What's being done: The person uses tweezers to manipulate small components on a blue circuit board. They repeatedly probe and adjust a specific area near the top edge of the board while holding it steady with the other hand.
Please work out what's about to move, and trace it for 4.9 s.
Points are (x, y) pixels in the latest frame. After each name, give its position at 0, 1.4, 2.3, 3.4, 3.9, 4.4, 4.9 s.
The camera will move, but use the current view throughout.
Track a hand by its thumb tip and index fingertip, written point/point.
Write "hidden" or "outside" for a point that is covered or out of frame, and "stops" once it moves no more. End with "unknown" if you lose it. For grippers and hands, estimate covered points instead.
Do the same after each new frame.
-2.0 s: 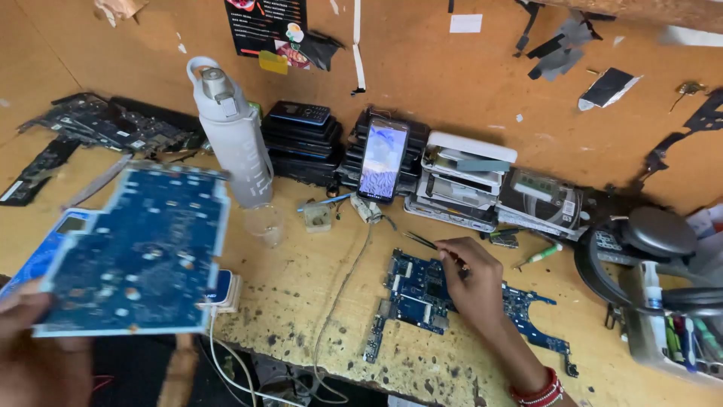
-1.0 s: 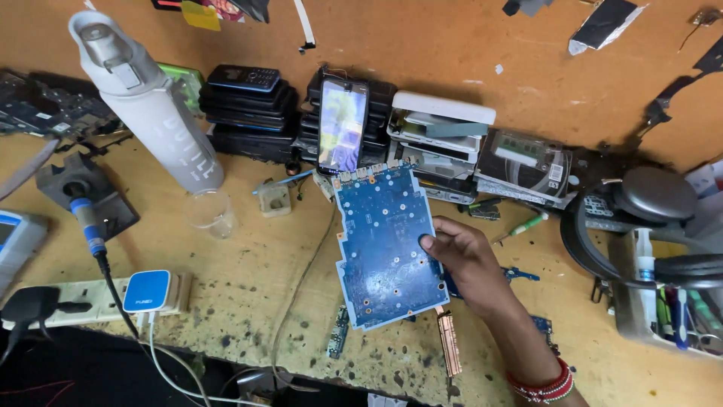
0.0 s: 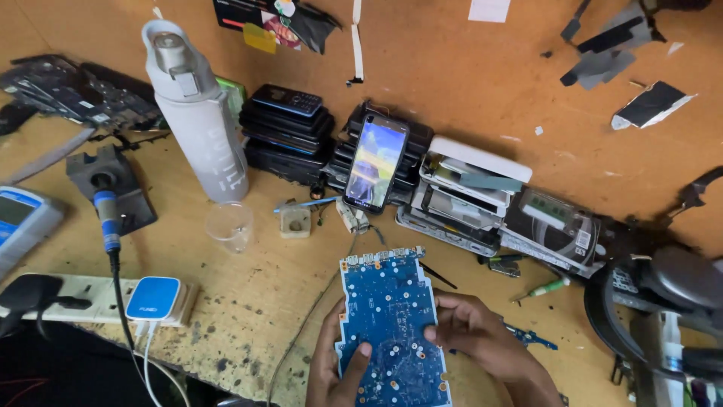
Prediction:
blue circuit board with white border and copper heatsink: (391, 337) (413, 385) (397, 362) stops
black tweezers: (439, 278) (446, 266) (454, 272) (443, 312) (433, 321) (422, 330) (433, 326)
left hand: (368, 333)/(350, 299) (392, 359)/(389, 343) (385, 342)/(367, 291) (381, 344)/(365, 292) stops
right hand: (422, 325)/(414, 315) (462, 275)/(461, 277) (480, 282)/(463, 274) (421, 303)/(412, 296) (400, 309)/(403, 302) (394, 311)/(395, 309) (401, 308)/(403, 303)

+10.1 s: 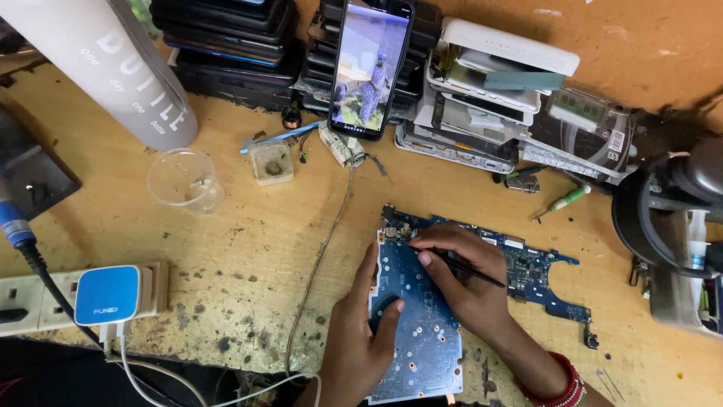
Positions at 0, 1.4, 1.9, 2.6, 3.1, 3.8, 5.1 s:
black tweezers: (456, 265) (468, 249) (505, 230) (500, 242) (502, 241) (464, 253) (456, 260)
right hand: (421, 251)/(411, 243) (439, 233)/(435, 222) (486, 211)/(481, 203) (488, 225)/(455, 202) (489, 222)/(463, 209) (436, 237)/(434, 228) (435, 248)/(425, 234)

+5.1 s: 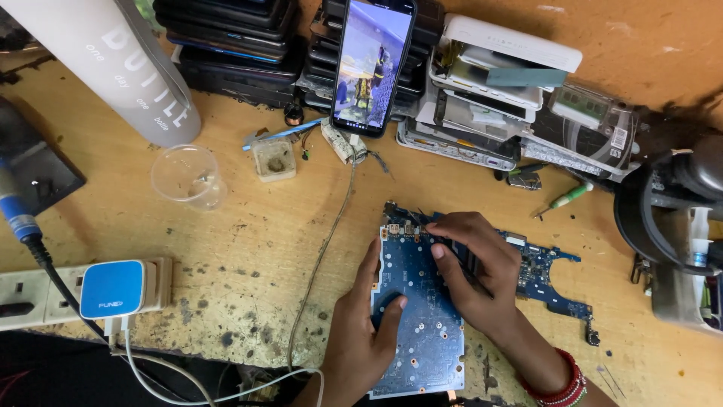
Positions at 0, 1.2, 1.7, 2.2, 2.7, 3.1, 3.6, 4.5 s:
right hand: (436, 244)/(427, 230) (437, 244)/(429, 229) (434, 246)/(427, 239) (431, 249)/(425, 242) (426, 248)/(419, 241) stops

